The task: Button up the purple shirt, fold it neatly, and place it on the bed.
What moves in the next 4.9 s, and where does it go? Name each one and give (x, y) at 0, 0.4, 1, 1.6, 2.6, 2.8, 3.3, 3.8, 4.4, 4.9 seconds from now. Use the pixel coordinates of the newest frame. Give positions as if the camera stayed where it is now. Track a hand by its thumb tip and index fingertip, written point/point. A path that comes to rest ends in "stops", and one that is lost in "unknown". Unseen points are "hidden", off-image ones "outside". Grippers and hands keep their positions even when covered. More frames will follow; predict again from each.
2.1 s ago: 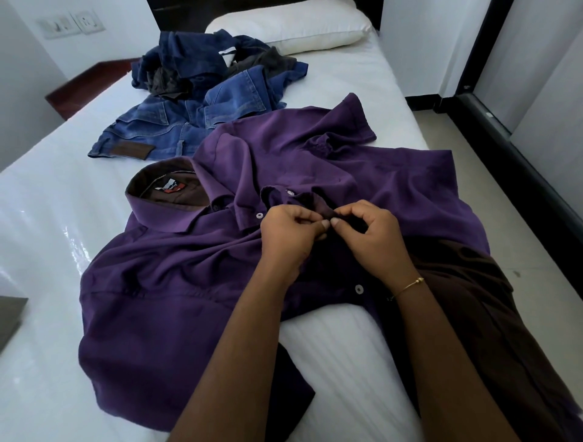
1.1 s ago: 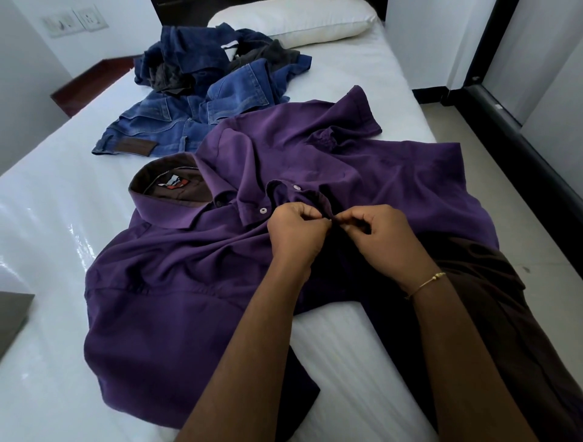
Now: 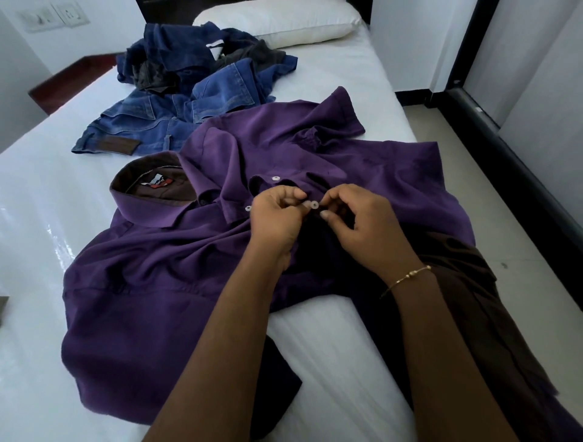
left hand: (311, 206)/(310, 197) (304, 200)/(278, 161) (334, 223)/(338, 232) (365, 210)/(369, 205) (355, 207)/(355, 203) (356, 207)/(355, 205) (361, 202)/(364, 204) (344, 205)/(349, 209) (348, 204)/(352, 197) (375, 218)/(386, 195)
right hand: (322, 210)/(320, 203) (348, 202)/(345, 191) (345, 216)/(348, 199) (355, 191)/(357, 187) (361, 199)/(356, 190) (364, 201)/(360, 192) (358, 203)/(362, 189) (357, 199)/(369, 190) (362, 207)/(364, 203) (384, 194)/(381, 189)

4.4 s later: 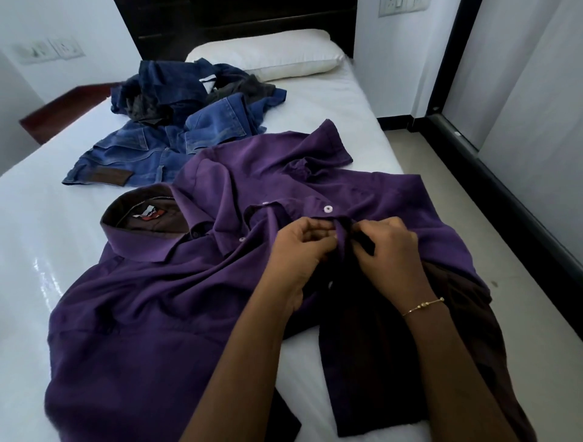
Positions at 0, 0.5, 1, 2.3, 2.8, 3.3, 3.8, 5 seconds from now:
left hand: (337, 236)/(341, 230) (364, 250)/(373, 228) (346, 216)/(353, 212) (348, 230)/(345, 216) (340, 230)/(344, 225) (340, 234)/(347, 223) (339, 225)/(333, 219) (311, 225)/(321, 221)
right hand: (350, 237)/(353, 233) (371, 225)/(368, 220) (368, 205)/(364, 203) (350, 218)/(352, 208) (348, 224)/(354, 206) (343, 232)/(351, 213) (344, 225)/(359, 206) (324, 235)/(331, 237)

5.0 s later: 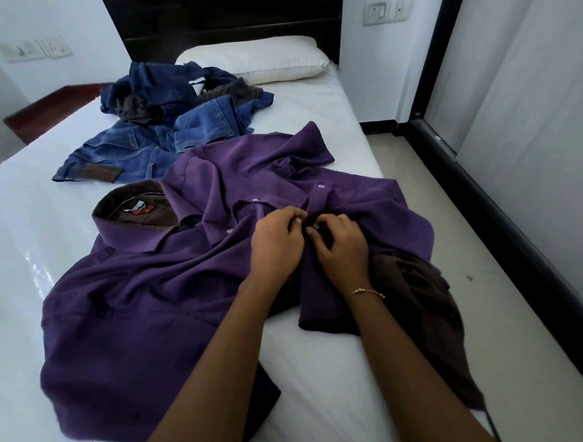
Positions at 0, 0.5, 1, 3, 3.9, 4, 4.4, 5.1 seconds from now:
purple button-up shirt: (264, 255) outside hidden hidden hidden hidden hidden (147, 309)
folded olive-khaki garment: hidden outside outside (39, 392) outside outside outside outside
left hand: (294, 215)/(304, 211) (168, 231)/(173, 234) outside outside unknown
right hand: (306, 225)/(313, 227) (178, 250)/(185, 242) outside (53, 256)/(62, 260) outside outside outside (153, 291)/(157, 265)

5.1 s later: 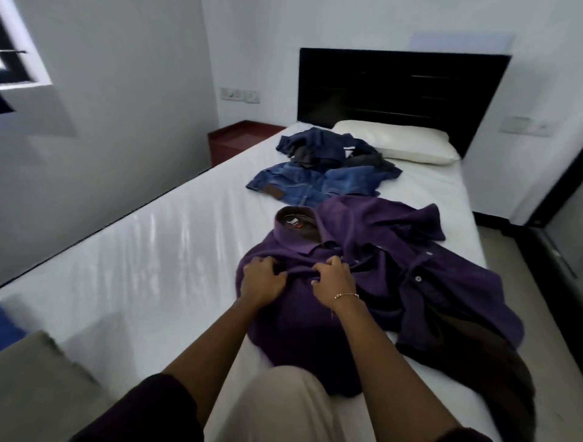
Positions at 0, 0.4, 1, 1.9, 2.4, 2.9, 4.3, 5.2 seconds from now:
purple button-up shirt: (373, 278) (412, 260) outside outside outside outside outside hidden
left hand: (282, 268)/(272, 262) (287, 230)/(283, 238) outside outside outside outside outside unknown
right hand: (315, 277)/(317, 264) (357, 261)/(353, 246) outside/(559, 63) outside outside outside outside outside

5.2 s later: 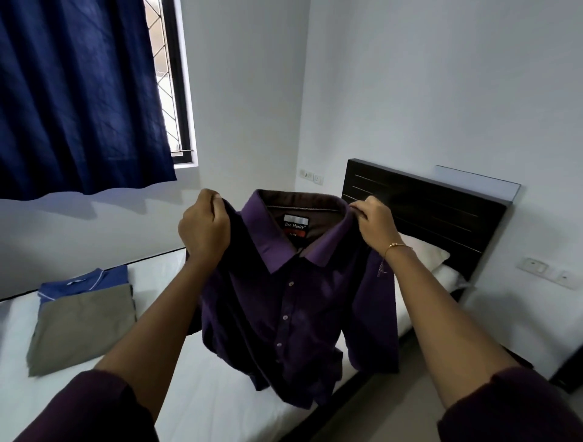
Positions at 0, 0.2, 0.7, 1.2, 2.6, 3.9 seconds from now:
purple button-up shirt: (291, 305) (279, 321) outside (208, 394) (277, 303) (264, 298)
left hand: (216, 191)/(216, 201) (235, 195)/(215, 202) (133, 183)/(132, 208) (180, 277)/(172, 281) (262, 279)/(254, 269) (206, 273)/(212, 276)
right hand: (356, 207)/(347, 205) (364, 191)/(354, 189) (329, 219)/(350, 228) (304, 278)/(309, 285) (279, 278)/(285, 271) (215, 285)/(217, 280)

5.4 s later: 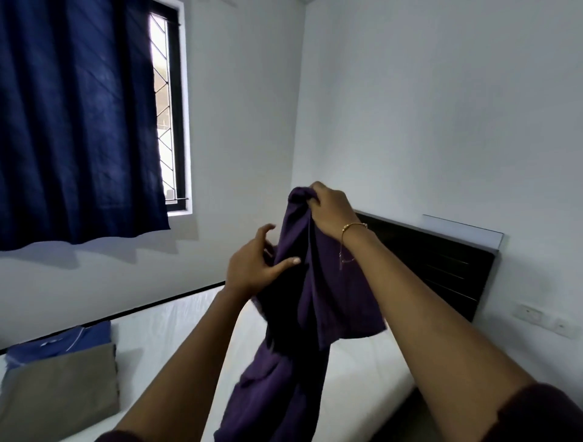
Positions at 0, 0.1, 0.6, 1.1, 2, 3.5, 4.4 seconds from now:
purple button-up shirt: (296, 319) (317, 322) (358, 362) (323, 399) outside (255, 370) (257, 369)
left hand: (297, 265)/(269, 229) (290, 296)/(253, 256) (311, 349)/(319, 348) (231, 254)/(231, 254) (146, 311)/(127, 339) (207, 325)/(208, 323) (278, 349)/(275, 345)
right hand: (310, 193)/(311, 195) (310, 189)/(318, 192) (356, 171)/(370, 181) (447, 257)/(438, 262) (379, 294)/(377, 297) (301, 316)/(301, 318) (312, 332)/(310, 328)

